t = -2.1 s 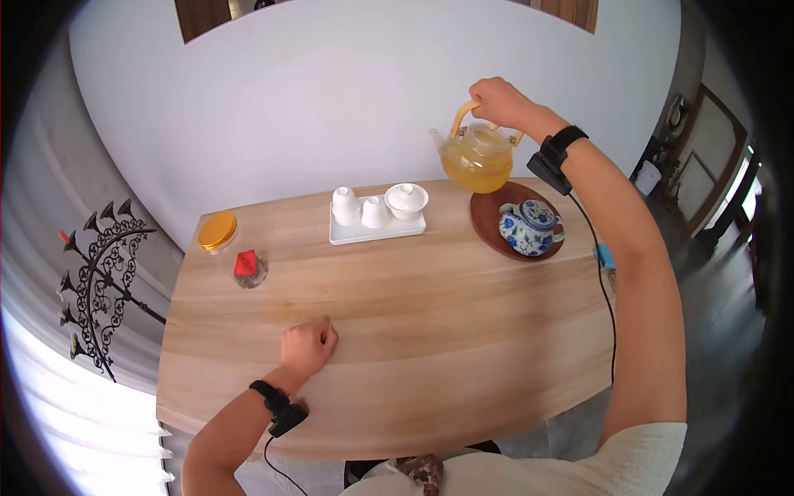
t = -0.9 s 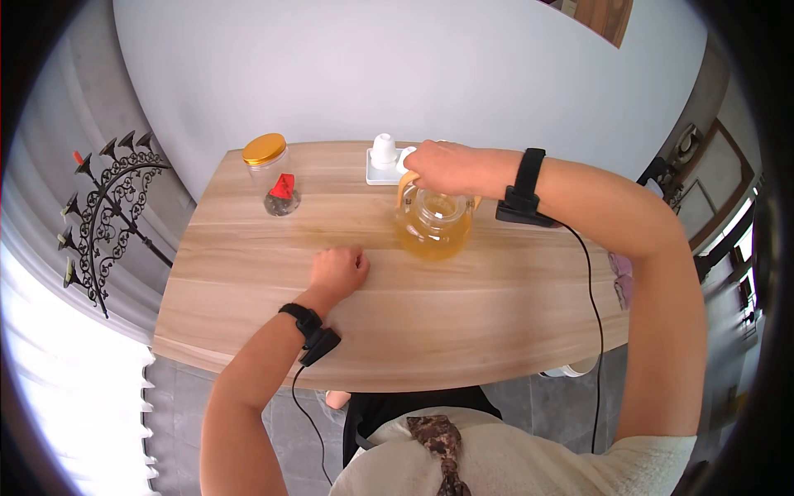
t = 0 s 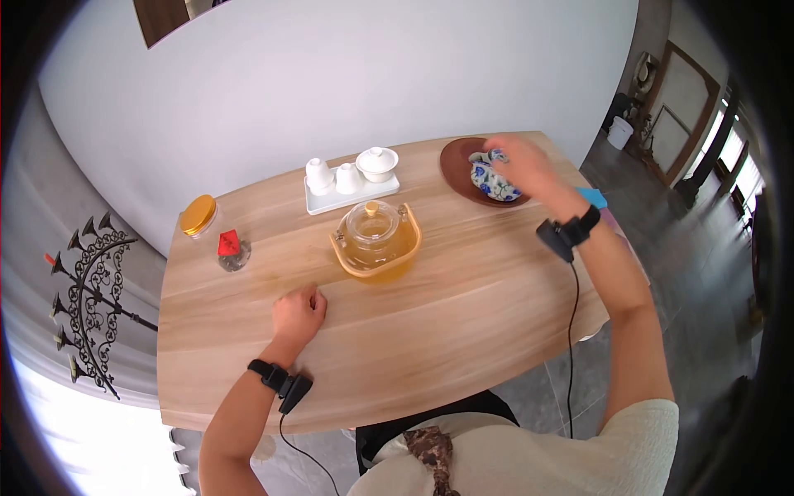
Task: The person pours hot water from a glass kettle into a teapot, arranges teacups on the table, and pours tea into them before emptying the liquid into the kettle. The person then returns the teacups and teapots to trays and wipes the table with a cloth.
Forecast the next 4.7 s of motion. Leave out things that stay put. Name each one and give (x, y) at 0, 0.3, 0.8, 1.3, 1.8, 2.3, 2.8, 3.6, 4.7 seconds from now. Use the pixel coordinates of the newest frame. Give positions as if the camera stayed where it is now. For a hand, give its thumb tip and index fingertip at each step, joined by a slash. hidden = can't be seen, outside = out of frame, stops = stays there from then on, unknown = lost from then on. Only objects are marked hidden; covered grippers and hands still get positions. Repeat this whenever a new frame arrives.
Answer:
blue and white porcelain teapot: (495, 179) (501, 176) (503, 177) (497, 236) (404, 368) (398, 364) (398, 356) stops
blue and white teapot lid: (499, 157) (506, 158) (508, 161) (510, 215) (403, 349) (397, 346) stops
left hand: (320, 294)/(315, 300) (319, 294)/(314, 301) (319, 295)/(315, 301) (319, 294)/(314, 301) (312, 308)/(312, 322) (359, 370)/(352, 348) (330, 326)/(334, 317) (350, 369)/(345, 346) (360, 324)/(348, 272)
right hand: (496, 164)/(492, 148) (533, 173)/(527, 162) (529, 179)/(532, 181) (542, 243)/(541, 244) (450, 356)/(451, 350) (456, 343)/(452, 335) (415, 264)/(406, 256) (399, 209)/(399, 201) (377, 205)/(389, 206)

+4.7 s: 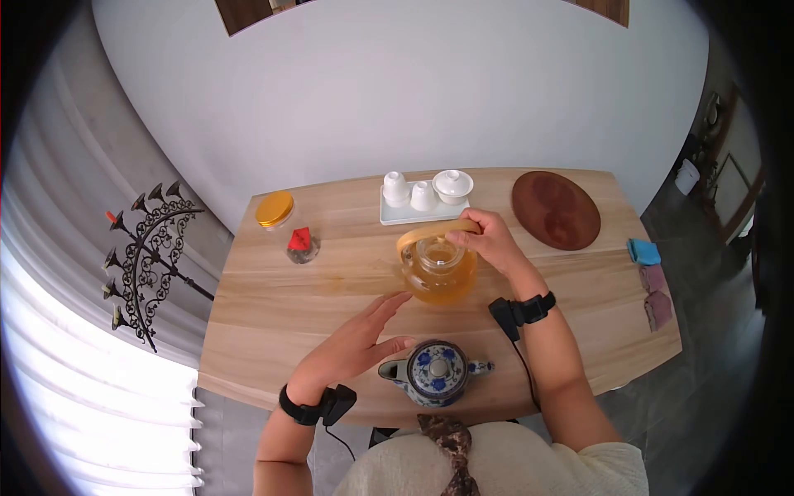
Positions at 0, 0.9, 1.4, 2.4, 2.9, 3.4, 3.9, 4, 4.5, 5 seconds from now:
glass kettle with wooden handle: (438, 267) (463, 272) (516, 372) (540, 387) (546, 384) (553, 384) (550, 386) (547, 388) (527, 387) (518, 383)
blue and white teapot lid: (438, 368) (438, 368) (438, 368) (441, 363) (440, 352) (323, 342) stops
left hand: (412, 344)/(410, 296) (453, 389)/(451, 314) (555, 443)/(577, 384) (446, 396)/(440, 378) (443, 367)/(430, 355) (323, 343)/(308, 339) (330, 347)/(315, 340) (329, 346)/(313, 337) (538, 468)/(567, 413) (564, 422)/(575, 374)
right hand: (447, 237)/(458, 238) (495, 230)/(503, 235) (610, 354)/(612, 350) (632, 371)/(632, 362) (636, 371)/(635, 361) (637, 370)/(637, 362) (634, 374)/(634, 363) (632, 372)/(636, 367) (617, 379)/(619, 369) (606, 390)/(611, 376)

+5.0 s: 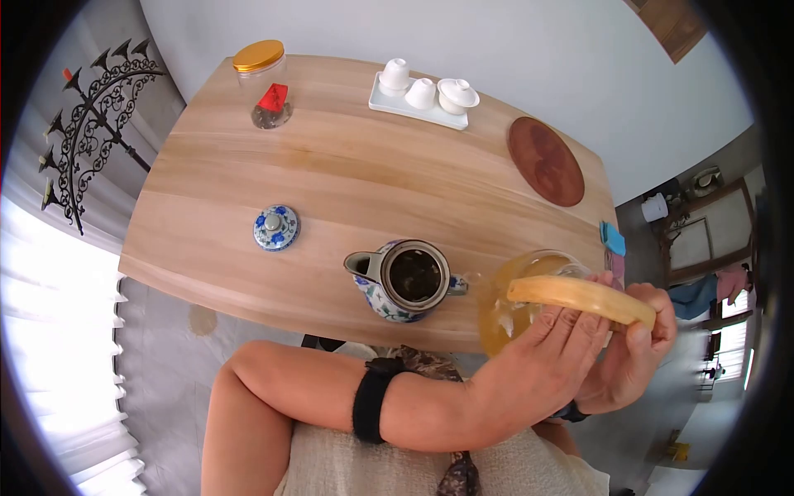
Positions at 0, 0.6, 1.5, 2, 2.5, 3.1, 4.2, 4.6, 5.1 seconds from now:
glass kettle with wooden handle: (536, 304) (527, 296) (518, 296) stops
left hand: (570, 362)/(594, 309) (563, 358)/(587, 303) (562, 356)/(585, 304) stops
right hand: (643, 327)/(629, 321) (629, 314)/(622, 309) (627, 313)/(622, 308) (625, 309)/(622, 307) (622, 307)/(620, 305) stops

